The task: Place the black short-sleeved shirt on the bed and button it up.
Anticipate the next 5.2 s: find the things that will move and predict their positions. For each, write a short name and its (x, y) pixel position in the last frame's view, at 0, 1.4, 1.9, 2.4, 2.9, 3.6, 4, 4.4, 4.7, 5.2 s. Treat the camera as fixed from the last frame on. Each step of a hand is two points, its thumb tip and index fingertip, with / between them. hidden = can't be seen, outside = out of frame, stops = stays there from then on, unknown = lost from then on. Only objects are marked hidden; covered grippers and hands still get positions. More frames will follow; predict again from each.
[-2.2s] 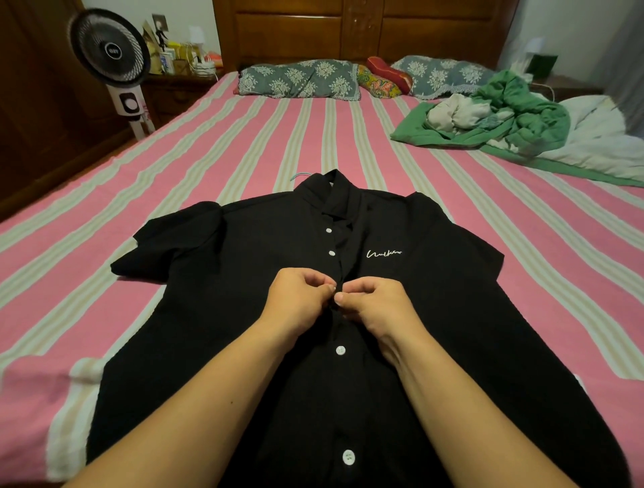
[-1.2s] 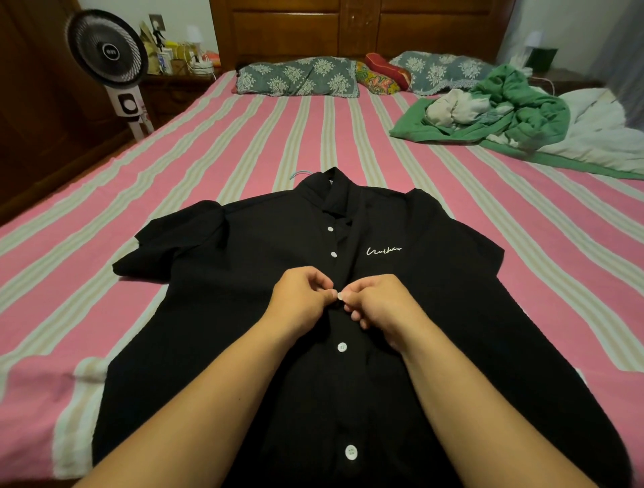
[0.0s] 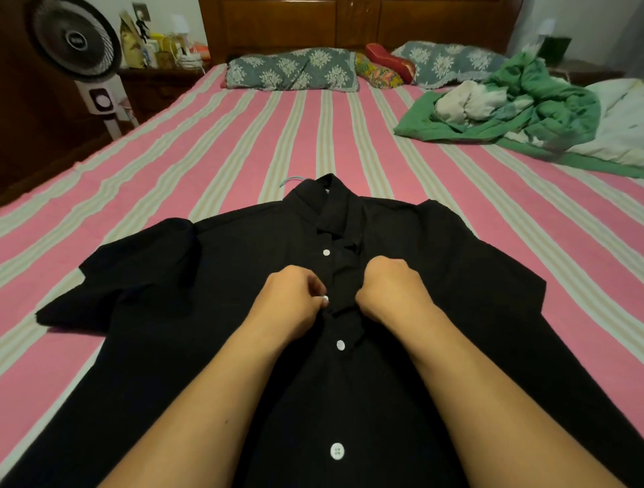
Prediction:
black short-sleeved shirt: (335, 357) (334, 354) (335, 357) (336, 356) (335, 357) (335, 358) (335, 358) (336, 358) (339, 349) (334, 341)
left hand: (326, 298)/(326, 295) (325, 281)/(329, 279) (326, 280)/(328, 279) (327, 278)/(331, 278) (327, 279)/(329, 279) (327, 276)/(328, 280) (325, 277)/(318, 264) (330, 291)/(321, 288) (329, 289)/(321, 288) (332, 284)/(320, 279)
right hand: (368, 292)/(372, 290) (355, 279)/(345, 273) (349, 282)/(336, 271) (328, 280)/(331, 272) (341, 274)/(334, 268) (333, 286)/(333, 272) (336, 282)/(333, 280) (355, 278)/(351, 289) (312, 221)/(319, 195) (391, 217)/(390, 210)

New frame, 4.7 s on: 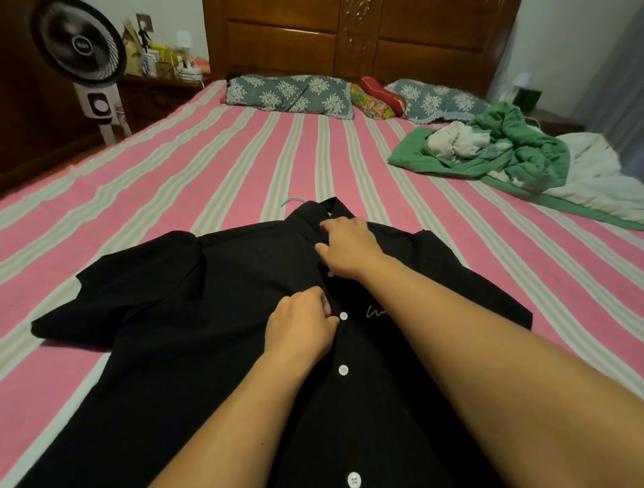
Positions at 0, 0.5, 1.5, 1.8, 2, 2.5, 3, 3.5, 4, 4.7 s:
black short-sleeved shirt: (340, 372) (334, 363) (335, 354) (333, 353) (334, 355) stops
left hand: (334, 311)/(327, 310) (336, 307)/(324, 301) (325, 270)/(331, 272) (329, 271)/(332, 268) (328, 271)/(332, 266) (326, 271)/(330, 266) (322, 271)/(324, 266) (331, 273)/(332, 262) (322, 271)/(323, 263) (322, 272)/(328, 264)
right hand: (318, 243)/(324, 219) (390, 244)/(389, 237) (348, 272)/(355, 269) (332, 265)/(335, 267) (335, 266)/(335, 269) (343, 275)/(341, 269) (337, 286)/(331, 274) (337, 284)/(323, 269) (339, 279)/(330, 268) (334, 280)/(332, 269)

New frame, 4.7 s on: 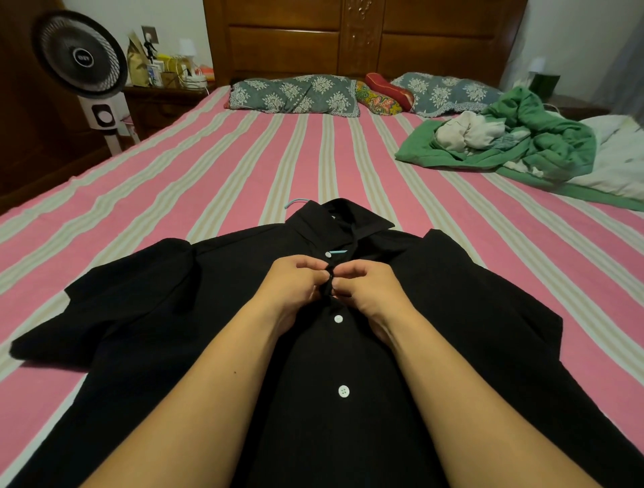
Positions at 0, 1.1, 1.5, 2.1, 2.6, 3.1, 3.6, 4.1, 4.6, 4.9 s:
light blue clothes hanger: (338, 252) (338, 252) (338, 252) (338, 252) (338, 252) (338, 252) (338, 252) (338, 252) (311, 198) (294, 211)
left hand: (322, 278)/(328, 269) (328, 276)/(333, 275) (323, 278)/(329, 276) (334, 280)/(331, 268) (318, 277)/(321, 269) (334, 287)/(339, 296) (333, 267)/(327, 263) (342, 259)/(330, 262) (326, 255)/(325, 260) (317, 275)/(325, 281)
right hand: (335, 286)/(332, 274) (335, 278)/(347, 282) (325, 279)/(333, 286) (336, 294)/(320, 286) (329, 283)/(327, 285) (339, 248)/(361, 260) (363, 259)/(369, 259) (361, 268)/(359, 265) (342, 263)/(344, 261) (324, 276)/(326, 274)

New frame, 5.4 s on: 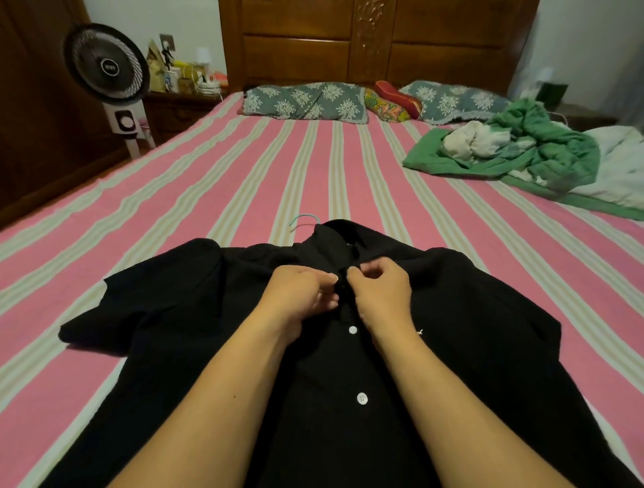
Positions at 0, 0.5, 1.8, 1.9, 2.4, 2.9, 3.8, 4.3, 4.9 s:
black short-sleeved shirt: (345, 378) (345, 380) (344, 380) (343, 381) (345, 381) (349, 380) (348, 362) (360, 342) (341, 372)
light blue clothes hanger: (309, 216) (307, 219) (307, 222) (306, 222) (307, 221) (302, 224) (326, 201) (339, 206) (373, 313)
left hand: (333, 280)/(337, 282) (327, 279)/(334, 281) (328, 283)/(331, 283) (326, 283)/(331, 285) (327, 276)/(328, 297) (329, 292)/(328, 278) (337, 234)/(317, 257) (311, 237)/(310, 249) (290, 319)/(302, 318)
right hand: (350, 268)/(354, 271) (334, 282)/(335, 279) (333, 291)/(334, 284) (333, 293)/(334, 285) (341, 291)/(336, 291) (414, 236)/(404, 234) (368, 256)/(371, 274) (418, 237)/(404, 253) (436, 311)/(409, 342)

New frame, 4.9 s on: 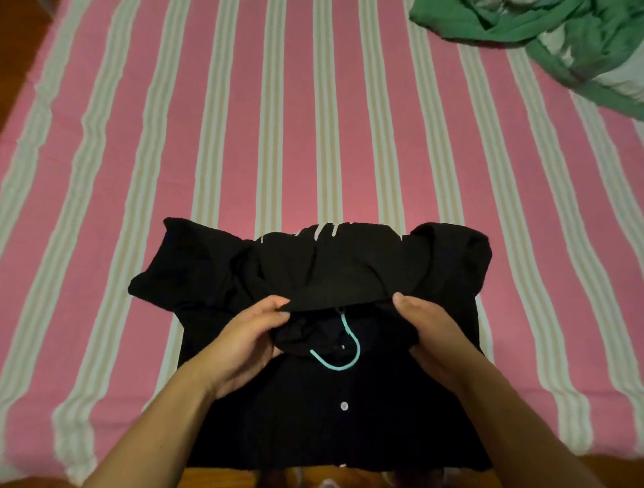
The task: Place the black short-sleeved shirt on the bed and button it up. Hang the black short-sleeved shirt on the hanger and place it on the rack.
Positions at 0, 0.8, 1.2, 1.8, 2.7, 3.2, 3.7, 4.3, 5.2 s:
black short-sleeved shirt: (327, 347) (327, 355) (331, 345) outside hidden hidden hidden hidden hidden
left hand: (293, 317)/(301, 314) (270, 336)/(279, 329) (336, 383)/(334, 380) (366, 353)/(380, 203) unknown
right hand: (394, 296)/(373, 312) (408, 312)/(393, 304) (403, 359)/(398, 322) (457, 224)/(425, 240) unknown

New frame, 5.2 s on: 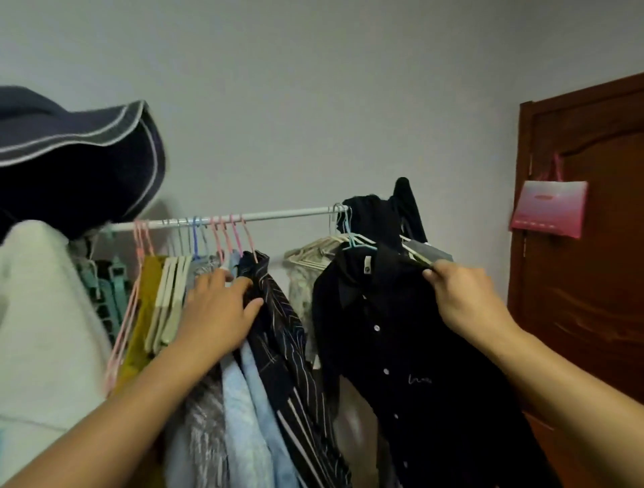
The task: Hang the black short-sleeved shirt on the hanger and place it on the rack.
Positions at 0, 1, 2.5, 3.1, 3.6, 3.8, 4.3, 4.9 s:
black short-sleeved shirt: (413, 367) (323, 386) hidden hidden hidden hidden hidden hidden
light blue clothes hanger: (353, 242) (262, 251) hidden hidden hidden hidden hidden hidden
left hand: (261, 300)/(248, 283) (280, 315)/(264, 311) unknown
right hand: (426, 271)/(431, 284) (299, 305)/(308, 310) unknown

